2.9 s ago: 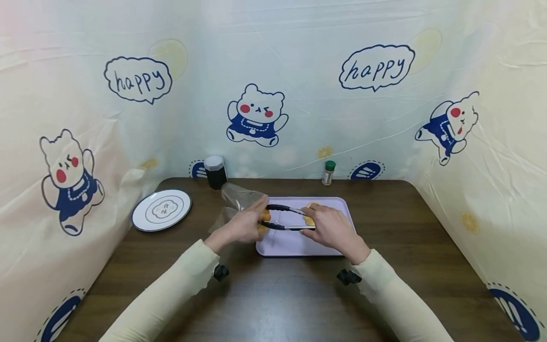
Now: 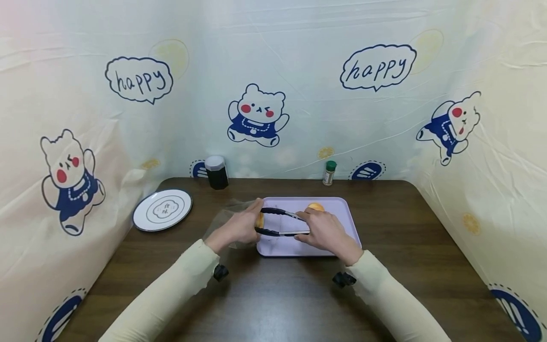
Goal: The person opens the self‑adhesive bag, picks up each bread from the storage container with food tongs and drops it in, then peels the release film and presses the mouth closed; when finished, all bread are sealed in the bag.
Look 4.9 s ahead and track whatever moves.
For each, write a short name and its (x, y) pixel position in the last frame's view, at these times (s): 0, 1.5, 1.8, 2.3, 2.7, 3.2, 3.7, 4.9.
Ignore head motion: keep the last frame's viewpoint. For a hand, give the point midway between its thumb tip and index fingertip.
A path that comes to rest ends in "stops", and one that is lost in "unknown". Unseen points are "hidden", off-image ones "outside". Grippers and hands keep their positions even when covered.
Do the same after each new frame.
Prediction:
metal tongs with black tips: (285, 223) (345, 215) (345, 219) (345, 219) (339, 219) (324, 223) (311, 230) (301, 222)
golden striped croissant bread: (315, 209) (315, 209) (315, 209) (312, 214) (302, 214) (287, 219) (274, 229) (271, 220)
right hand: (288, 227) (349, 219) (349, 222) (349, 222) (342, 221) (332, 225) (319, 232) (308, 224)

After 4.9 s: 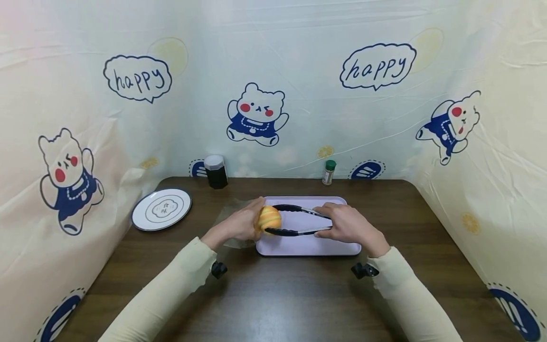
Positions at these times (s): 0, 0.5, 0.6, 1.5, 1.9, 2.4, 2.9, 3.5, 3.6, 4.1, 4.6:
metal tongs with black tips: (301, 221) (297, 224) (297, 224) (296, 221) (303, 220) (336, 203) (367, 203) (377, 212) (377, 212) (378, 215) (379, 223)
clear self-adhesive plastic bag: (244, 222) (243, 222) (243, 222) (243, 221) (245, 222) (246, 222) (246, 222) (246, 223) (246, 223) (246, 221) (252, 214)
golden striped croissant bread: (270, 220) (267, 222) (267, 222) (268, 218) (267, 221) (267, 223) (267, 223) (267, 224) (267, 224) (265, 220) (265, 210)
left hand: (255, 218) (255, 217) (255, 217) (256, 216) (255, 216) (254, 216) (254, 216) (255, 217) (254, 216) (251, 213) (250, 201)
right hand: (308, 224) (303, 226) (303, 226) (303, 224) (310, 223) (340, 210) (367, 212) (375, 223) (375, 225) (376, 228) (371, 211)

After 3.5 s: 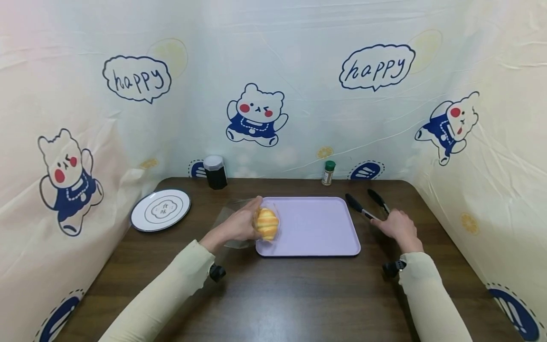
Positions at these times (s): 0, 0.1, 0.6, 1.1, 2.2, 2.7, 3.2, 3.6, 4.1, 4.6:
metal tongs with black tips: (376, 212) (376, 212) (377, 215) (378, 223) stops
clear self-adhesive plastic bag: (245, 223) (245, 224) (246, 221) (251, 214) (269, 204) (279, 203) (287, 204) (291, 209) (297, 209) (298, 209)
golden croissant bread: hidden hidden hidden (253, 205) (267, 195) (276, 209) (288, 209) (293, 211) (306, 219) (310, 218)
golden striped croissant bread: (267, 224) (267, 224) (265, 220) (264, 210) (280, 198) (286, 195) (289, 188) (290, 188) (289, 205) (291, 206)
left hand: (254, 217) (254, 217) (251, 213) (249, 202) (265, 189) (267, 187) (266, 187) (264, 187) (262, 197) (270, 204)
right hand: (374, 224) (374, 225) (375, 228) (370, 211) (293, 216) (289, 209) (298, 196) (301, 193) (306, 190) (311, 187)

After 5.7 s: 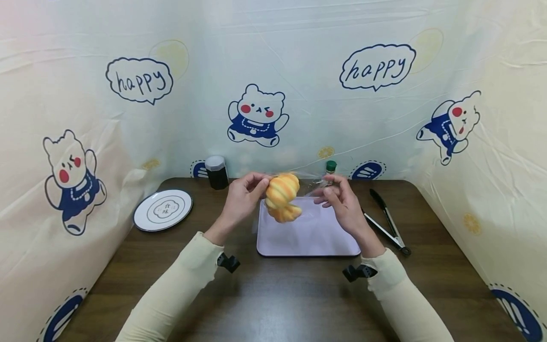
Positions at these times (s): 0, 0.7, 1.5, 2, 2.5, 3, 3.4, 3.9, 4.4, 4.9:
clear self-adhesive plastic bag: (289, 201) (281, 192) (285, 192) (293, 199) (292, 199) (292, 199) (289, 203) (282, 204) (281, 211) (282, 213)
golden croissant bread: (285, 213) (279, 206) (280, 211) (298, 220) (292, 219) (289, 218) (283, 222) (269, 223) (273, 228) (273, 230)
golden striped croissant bread: (282, 190) (275, 179) (278, 182) (292, 203) (291, 200) (290, 201) (288, 204) (278, 209) (283, 213) (284, 215)
left hand: (263, 179) (253, 169) (256, 170) (264, 176) (258, 174) (262, 176) (265, 175) (269, 178) (274, 183) (276, 186)
right hand: (316, 184) (298, 236) (298, 209) (304, 191) (313, 187) (313, 189) (312, 191) (312, 178) (284, 182) (274, 183)

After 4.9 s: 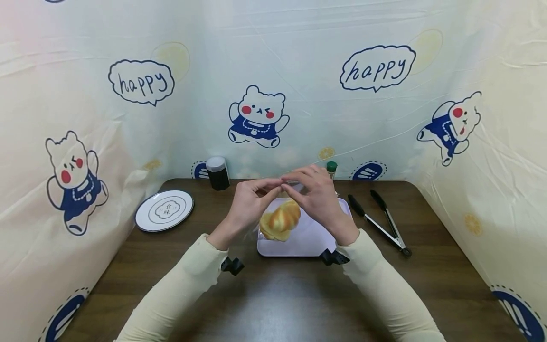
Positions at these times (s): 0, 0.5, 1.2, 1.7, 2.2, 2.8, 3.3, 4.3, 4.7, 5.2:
clear self-adhesive plastic bag: (282, 214) (282, 215) (284, 215) (287, 211) (284, 208) (274, 200) (273, 200) (262, 198) stops
golden croissant bread: (273, 231) (272, 232) (274, 232) (278, 229) (274, 227) (263, 218) (264, 217) (249, 218) stops
golden striped croissant bread: (285, 216) (284, 218) (285, 218) (287, 213) (281, 212) (268, 202) (269, 199) (258, 201) stops
thin translucent release film strip: hidden hidden hidden (301, 175) (336, 167) (351, 174) (362, 175) (380, 225) (379, 238) (376, 238)
left hand: (277, 186) (278, 189) (280, 188) (272, 186) (263, 183) (246, 174) stops
right hand: (274, 184) (275, 185) (284, 180) (309, 165) (343, 158) (374, 164) (386, 167) (384, 189) (374, 209) (370, 213)

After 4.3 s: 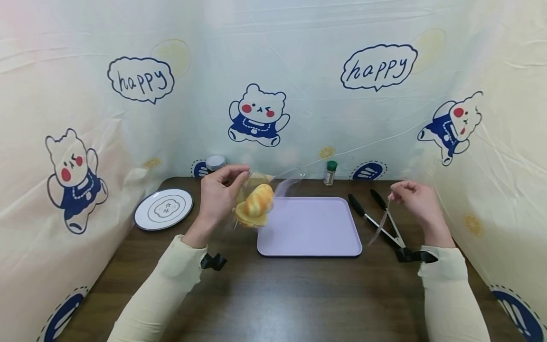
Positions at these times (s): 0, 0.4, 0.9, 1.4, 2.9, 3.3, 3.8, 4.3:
clear self-adhesive plastic bag: (262, 198) (261, 199) (263, 199) (264, 199) (285, 200) (288, 207) stops
golden croissant bread: (250, 218) (249, 219) (250, 219) (252, 218) (279, 217) (285, 227) (283, 227) (282, 223)
golden striped croissant bread: (258, 200) (257, 202) (259, 202) (261, 202) (281, 198) (285, 205) stops
thin translucent release film strip: (380, 225) (380, 238) (376, 237) (376, 233) hidden hidden hidden hidden
left hand: (240, 171) (242, 172) (243, 172) (245, 174) (250, 176) (245, 178) (241, 187) (244, 186)
right hand: (385, 188) (374, 209) (370, 212) (375, 206) (312, 182) (317, 182) (319, 191) (316, 195)

